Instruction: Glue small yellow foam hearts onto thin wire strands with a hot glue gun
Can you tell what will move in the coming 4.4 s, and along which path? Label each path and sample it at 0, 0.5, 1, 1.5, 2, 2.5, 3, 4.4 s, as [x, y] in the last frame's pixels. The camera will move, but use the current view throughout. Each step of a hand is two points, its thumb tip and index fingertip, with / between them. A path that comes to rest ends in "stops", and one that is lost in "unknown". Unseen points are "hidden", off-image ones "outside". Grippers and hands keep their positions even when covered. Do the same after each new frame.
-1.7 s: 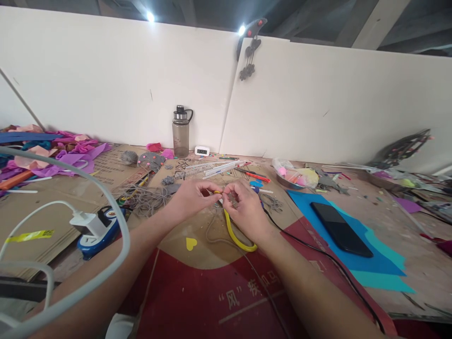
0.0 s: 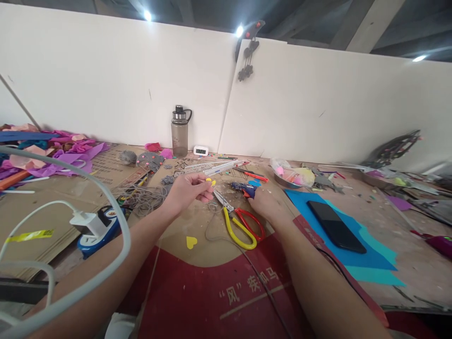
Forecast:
blue hot glue gun: [246, 190] [252, 168] [235, 172] [234, 172] [234, 172] [231, 180] [235, 176] [241, 191]
yellow foam heart on thin strand: [211, 182] [204, 176] [199, 172] [199, 172] [199, 172] [201, 174] [201, 173] [210, 180]
left hand: [216, 182]/[211, 184] [208, 178]/[204, 182] [204, 174]/[201, 179] [204, 175]/[202, 179] [205, 175]/[203, 179] [203, 180]/[203, 182] [206, 177]/[203, 181] [212, 181]/[210, 186]
right hand: [246, 196]/[253, 200] [247, 183]/[248, 176] [235, 188]/[234, 177] [235, 187]/[234, 169] [235, 188]/[235, 169] [235, 192]/[233, 183] [236, 188]/[235, 183] [245, 185]/[247, 188]

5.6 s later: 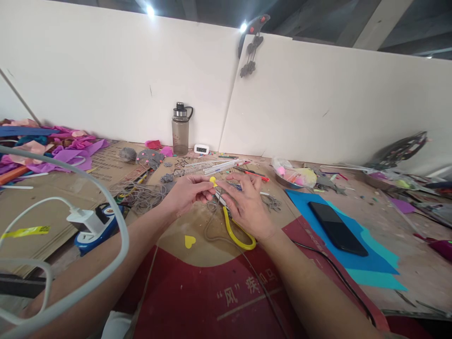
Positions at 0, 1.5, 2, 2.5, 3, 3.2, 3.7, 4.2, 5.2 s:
yellow foam heart on thin strand: [213, 181] [213, 179] [213, 179] [212, 178] [212, 181] [211, 177] [216, 181] [222, 189] [220, 190]
left hand: [216, 184]/[215, 189] [217, 183]/[216, 186] [217, 183]/[216, 187] [213, 180]/[211, 185] [218, 184]/[218, 186] [214, 180]/[212, 184] [217, 183]/[215, 187] [226, 194]/[225, 197] [224, 196]/[224, 193]
right hand: [226, 195]/[217, 182] [225, 197]/[215, 182] [224, 197]/[215, 182] [225, 197]/[216, 181] [219, 201]/[214, 180] [220, 201]/[214, 180] [234, 188]/[229, 169] [228, 189]/[227, 190] [227, 191]/[227, 189]

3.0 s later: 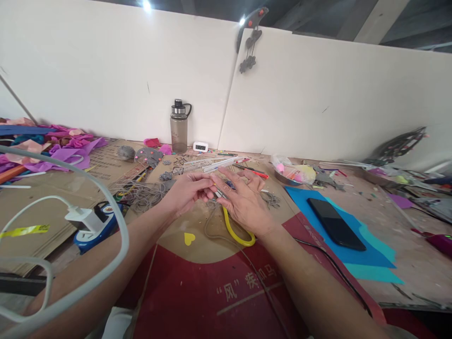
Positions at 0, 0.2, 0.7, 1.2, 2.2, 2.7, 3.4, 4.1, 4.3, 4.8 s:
blue hot glue gun: [232, 185] [232, 185] [232, 185] [232, 185] [232, 185] [232, 185] [232, 185] [245, 188] [244, 189] [250, 163]
yellow foam heart on thin strand: [211, 178] [209, 174] [214, 178] [220, 187] [219, 188] [219, 190] [215, 185] [201, 164] [201, 165] [199, 168]
left hand: [216, 182]/[217, 184] [212, 178]/[211, 182] [216, 181]/[214, 185] [225, 192]/[224, 194] [223, 193]/[223, 191] [219, 190]/[219, 192] [215, 182]/[214, 183] [200, 162]/[197, 164] stops
right hand: [218, 199]/[213, 177] [219, 199]/[213, 178] [233, 186]/[228, 167] [227, 186]/[226, 187] [226, 188]/[226, 186] [228, 188]/[226, 189] [222, 189]/[220, 196] [243, 191]/[249, 196] [245, 196]/[247, 199] [241, 178]/[243, 174]

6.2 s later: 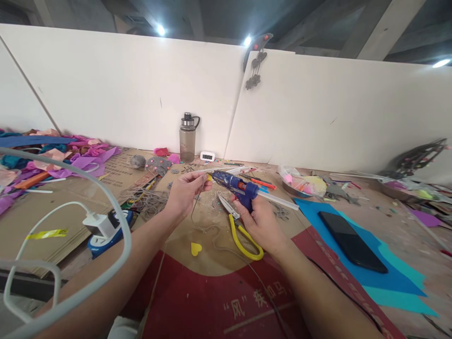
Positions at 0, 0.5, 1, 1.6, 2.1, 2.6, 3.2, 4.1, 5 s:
yellow foam heart on thin strand: [209, 177] [209, 176] [209, 176] [208, 176] [207, 174] [208, 176] [207, 174] hidden [221, 186]
left hand: [210, 175]/[208, 177] [209, 174]/[207, 176] [210, 174]/[208, 177] [209, 173]/[207, 176] [207, 172]/[205, 175] [209, 174]/[207, 177] [206, 173]/[204, 176] [212, 185]/[215, 185] [220, 187]/[219, 184]
right hand: [236, 201]/[235, 194] [237, 200]/[235, 193] [237, 201]/[235, 194] [236, 201]/[235, 194] [237, 201]/[234, 194] [238, 199]/[236, 193] [238, 200]/[236, 194] [240, 186]/[240, 189] [227, 189]/[225, 192]

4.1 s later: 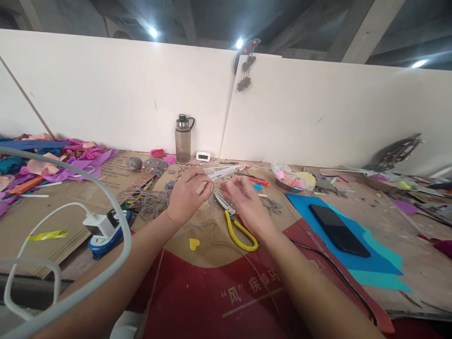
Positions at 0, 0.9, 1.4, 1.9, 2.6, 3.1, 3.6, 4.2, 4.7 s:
left hand: [208, 183]/[211, 183] [216, 185]/[215, 182] [218, 183]/[216, 184] [219, 184]/[216, 186] [220, 184]/[220, 185] [217, 183]/[214, 186] [218, 183]/[215, 187] [220, 184]/[220, 187] [214, 192]/[217, 193]
right hand: [234, 183]/[235, 186] [222, 186]/[220, 189] [222, 186]/[222, 193] [224, 185]/[223, 193] [224, 185]/[222, 190] [222, 188]/[222, 191] [221, 187]/[221, 190] [225, 189]/[223, 191] [221, 193]/[220, 196]

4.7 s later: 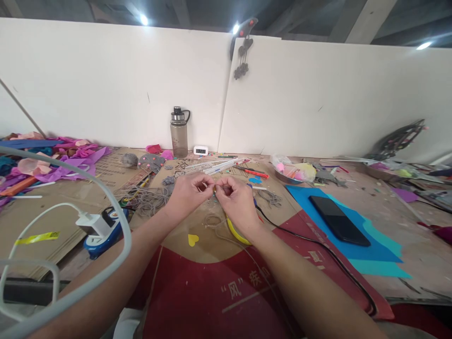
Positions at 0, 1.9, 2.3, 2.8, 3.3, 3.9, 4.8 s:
blue hot glue gun: hidden [244, 187] [247, 166] [232, 180] stops
yellow foam heart on thin strand: [214, 187] [196, 168] [197, 168] [198, 169] stops
left hand: [211, 187]/[214, 188] [193, 164]/[192, 167] [193, 165]/[193, 167] [195, 165]/[194, 168] [200, 167]/[198, 171] stops
right hand: [218, 188]/[217, 191] [241, 191]/[243, 192] [237, 185]/[238, 181] [227, 195]/[225, 191] stops

